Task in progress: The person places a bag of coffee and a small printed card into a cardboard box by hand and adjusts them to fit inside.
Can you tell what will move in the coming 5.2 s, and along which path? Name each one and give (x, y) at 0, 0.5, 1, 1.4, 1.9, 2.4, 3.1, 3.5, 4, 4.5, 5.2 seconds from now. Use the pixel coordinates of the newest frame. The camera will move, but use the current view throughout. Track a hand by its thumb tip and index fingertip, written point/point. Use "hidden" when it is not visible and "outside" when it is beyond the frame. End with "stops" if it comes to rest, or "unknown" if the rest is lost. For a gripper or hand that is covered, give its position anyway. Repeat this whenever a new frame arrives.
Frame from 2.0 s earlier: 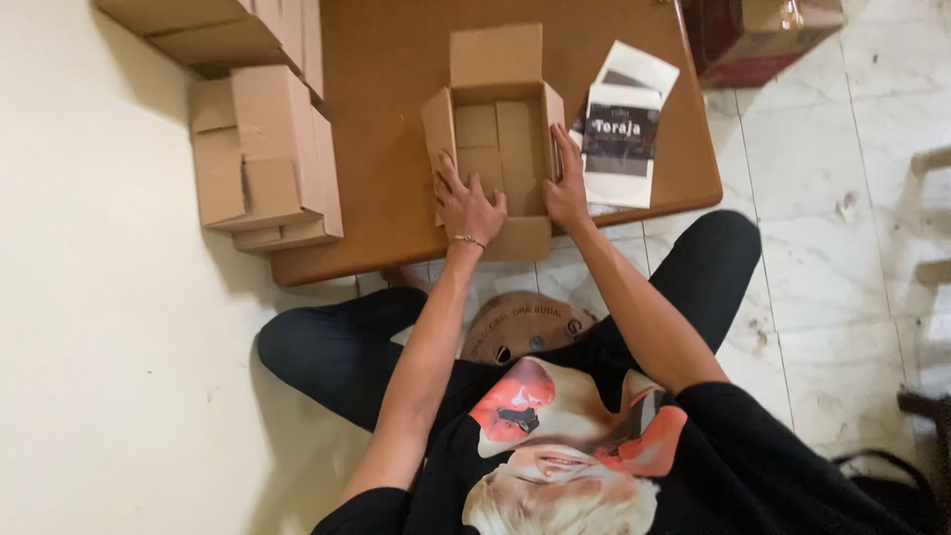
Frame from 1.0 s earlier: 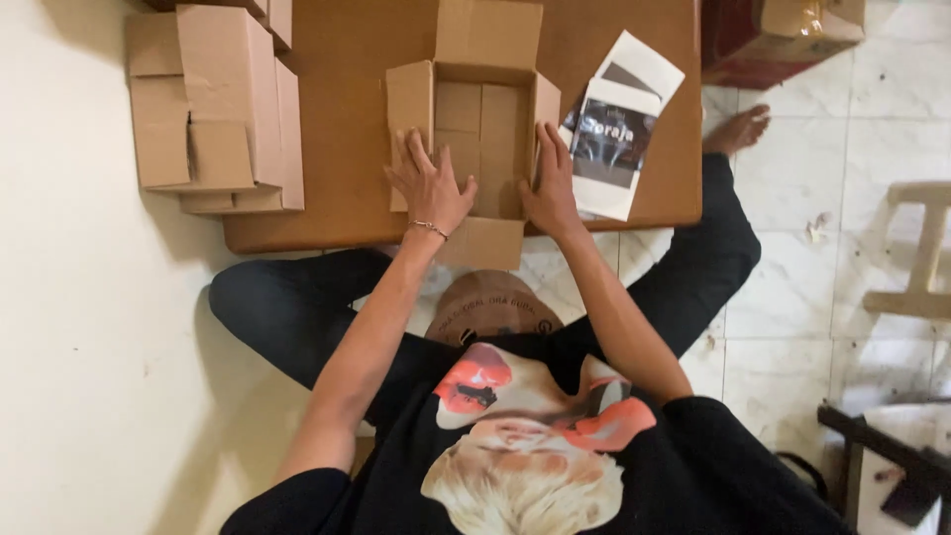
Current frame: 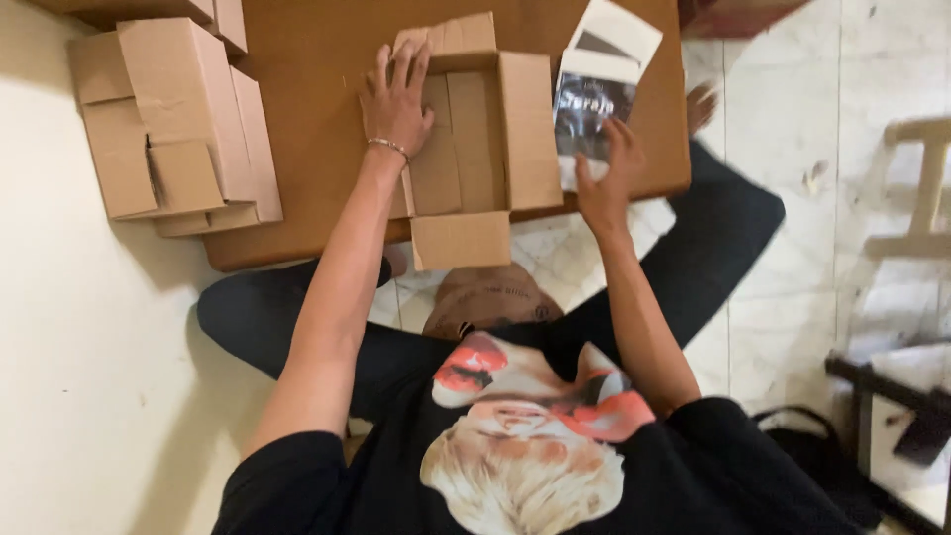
open cardboard box: (456, 141) (446, 145) (434, 143) (432, 137) (418, 141) (412, 137) (426, 146) stops
Toraja coffee pouch: (593, 119) (584, 118) (584, 135) (587, 138) (587, 140) (588, 143) (568, 157) (559, 148) (534, 159) (514, 162) (540, 163)
left hand: (424, 109)/(428, 42) (409, 107)/(422, 41) (511, 182)/(497, 124) (496, 187)/(492, 126) (512, 181)/(506, 135) (512, 193)/(504, 156) (565, 179)/(541, 115) (549, 166)/(552, 158) (530, 169)/(536, 168) (510, 173)/(516, 171) (528, 178)/(535, 167)
right hand: (578, 160)/(602, 120) (577, 165)/(642, 123) (606, 155)/(612, 158) (627, 161)/(614, 157) (609, 169)/(615, 151) (600, 171)/(610, 168) (609, 177)/(603, 184) (579, 200)/(597, 159) (556, 186)/(539, 185) (544, 182)/(517, 187) (567, 188)/(545, 186)

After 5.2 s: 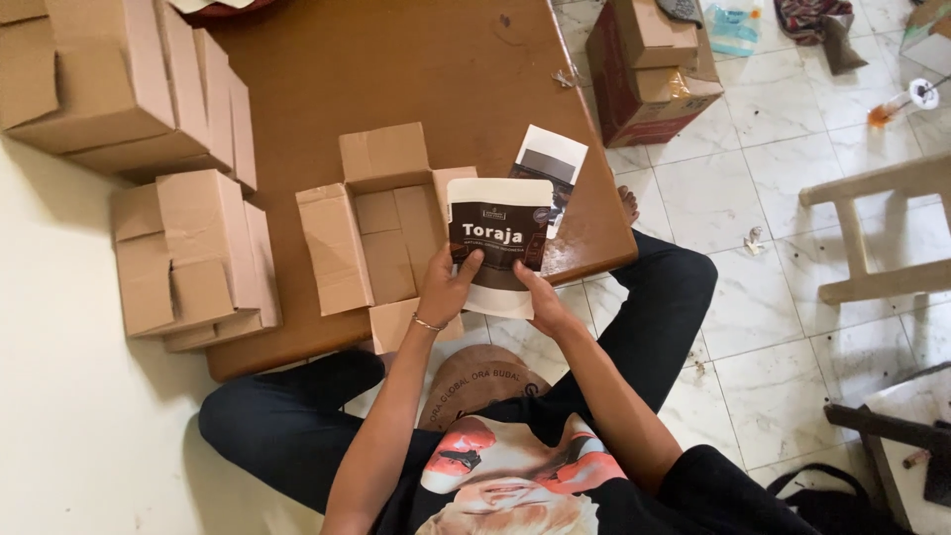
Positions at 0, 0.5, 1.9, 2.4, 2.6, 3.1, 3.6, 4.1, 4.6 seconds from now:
open cardboard box: (398, 241) (398, 241) (398, 241) (398, 241) (398, 241) (398, 241) (398, 241) (398, 241) (419, 248)
Toraja coffee pouch: (496, 245) (486, 247) (405, 247) (413, 253) (410, 254) (412, 256) (402, 237) (409, 240) (422, 244)
left hand: (479, 255)/(484, 246) (470, 260)/(473, 244) (396, 263)/(383, 240) (402, 270)/(394, 249) (398, 269)/(392, 248) (398, 277)/(394, 262) (392, 249)/(388, 234) (403, 247)/(398, 250) (406, 254)/(401, 231)
right hand: (521, 260)/(504, 263) (516, 260)/(495, 261) (474, 227)/(451, 232) (451, 283)/(442, 256) (455, 288)/(441, 266) (458, 291)/(446, 268) (454, 227)/(444, 212) (460, 286)/(453, 237) (466, 290)/(462, 240)

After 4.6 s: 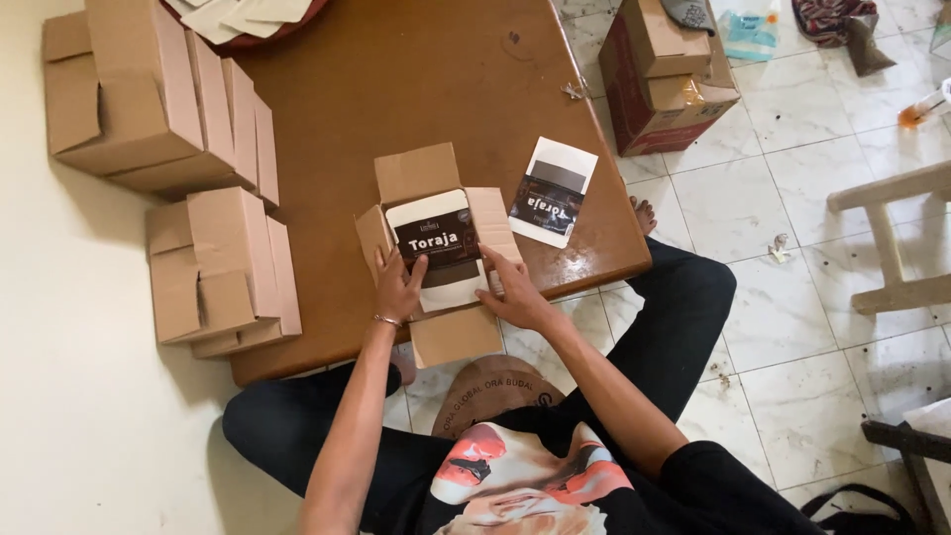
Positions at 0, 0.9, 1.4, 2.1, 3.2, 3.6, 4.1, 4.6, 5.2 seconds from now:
Toraja coffee pouch: (440, 250) (443, 268) (427, 259) (434, 282) (439, 294) (439, 290) (455, 273) stops
left hand: (424, 259)/(420, 236) (404, 245)/(397, 225) (401, 266)/(397, 248) (391, 250)/(404, 234) (397, 261)/(412, 252) (398, 259)/(406, 240) (432, 252)/(429, 238) (424, 251)/(421, 234) (413, 247)/(418, 231)
right hand: (481, 296)/(479, 247) (465, 231)/(460, 236) (466, 224)/(451, 217) (426, 265)/(418, 255) (428, 266)/(433, 271) (469, 247)/(472, 227) (480, 226)/(471, 229) (477, 227)/(478, 239) (463, 227)/(476, 237)

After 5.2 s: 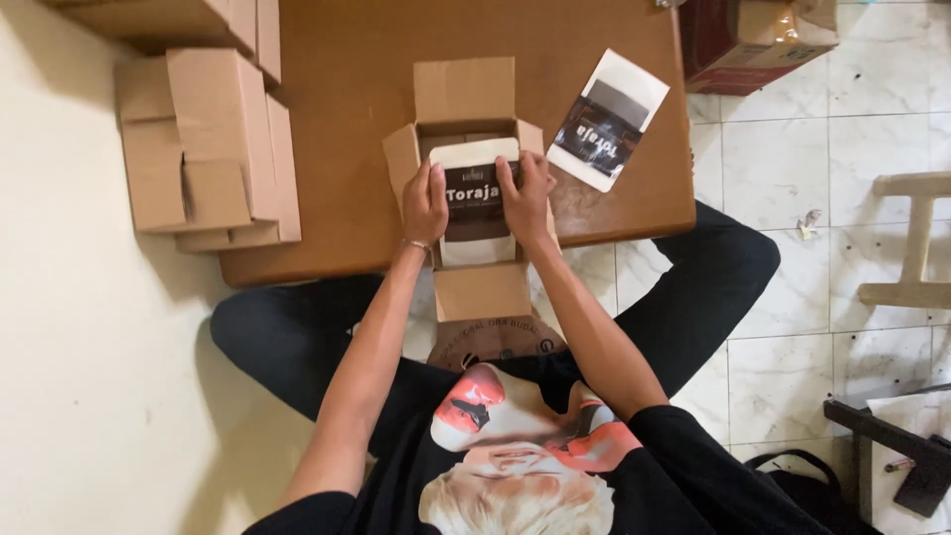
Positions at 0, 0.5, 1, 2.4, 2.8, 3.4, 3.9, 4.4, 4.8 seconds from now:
left hand: (434, 171)/(441, 152) (437, 168)/(439, 147) (440, 168)/(443, 146) (439, 167)/(441, 147) (439, 167)/(442, 147) (443, 168)/(445, 152) (445, 170)/(443, 151) (455, 173)/(450, 154) (460, 175)/(450, 160)
right hand: (496, 159)/(508, 172) (514, 154)/(505, 163) (488, 160)/(506, 169) (504, 152)/(503, 161) (473, 158)/(501, 164) (496, 152)/(503, 162) (469, 162)/(501, 165) (482, 160)/(513, 141) (475, 166)/(517, 145)

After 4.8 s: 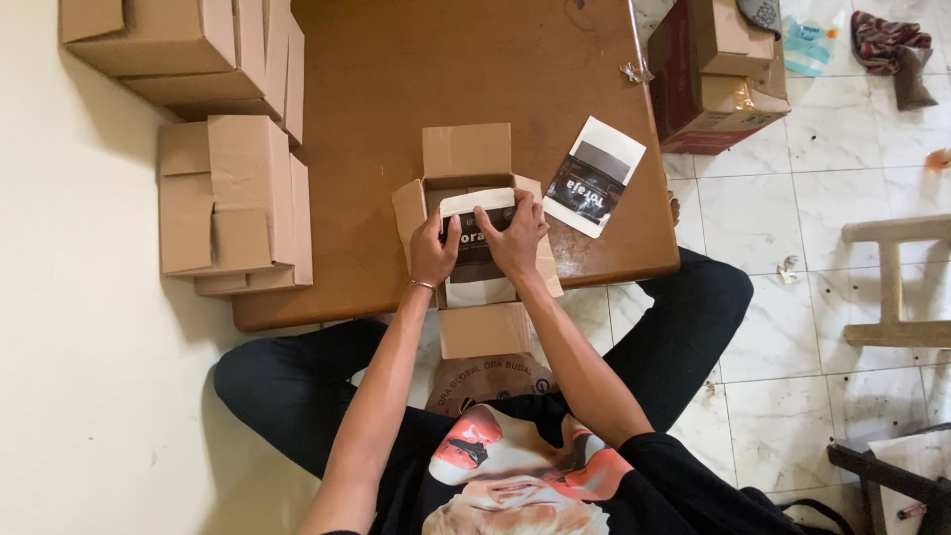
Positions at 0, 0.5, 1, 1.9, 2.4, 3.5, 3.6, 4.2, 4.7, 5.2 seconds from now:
left hand: (459, 218)/(450, 206) (457, 220)/(450, 204) (459, 220)/(451, 204) (481, 242)/(450, 211) stops

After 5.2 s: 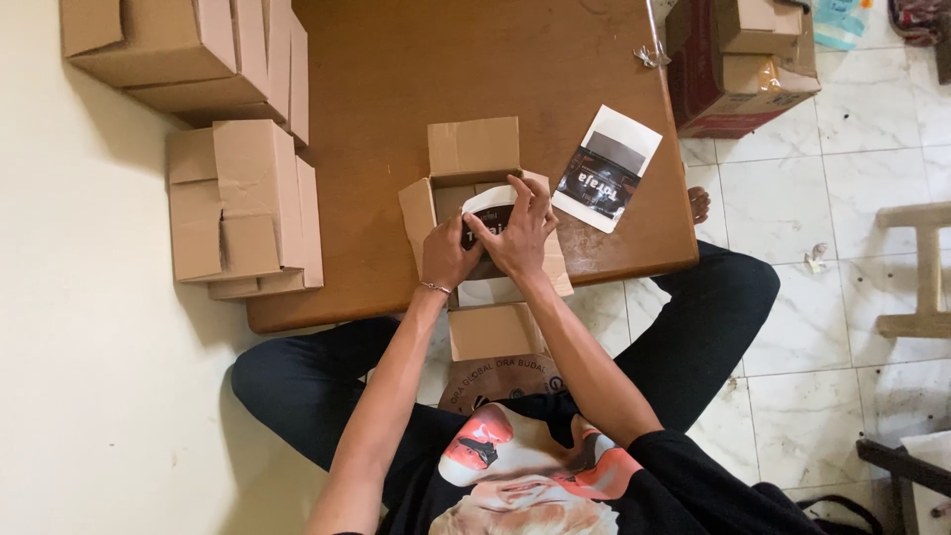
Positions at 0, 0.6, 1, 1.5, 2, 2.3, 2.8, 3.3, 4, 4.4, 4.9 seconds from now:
Toraja coffee pouch: (489, 242) (483, 242) (485, 239) (484, 241) (483, 244) (485, 246) (485, 244) (483, 248) (463, 279) (465, 284) (469, 290)
left hand: (485, 238)/(462, 210) (480, 236)/(459, 212) (478, 234)/(457, 211) (481, 231)/(456, 212) (478, 235)/(453, 211) (465, 225)/(454, 213) (453, 222)/(460, 214) (451, 222)/(456, 226) (405, 227)/(426, 218) (411, 229)/(433, 219) (419, 233)/(441, 223)
right hand: (462, 217)/(508, 176) (461, 216)/(497, 180) (469, 208)/(499, 180) (490, 203)/(499, 179) (465, 220)/(501, 177) (485, 214)/(510, 182) (484, 225)/(519, 187) (494, 219)/(510, 213) (463, 261)/(452, 253) (454, 257)/(468, 254) (457, 270)/(467, 258)

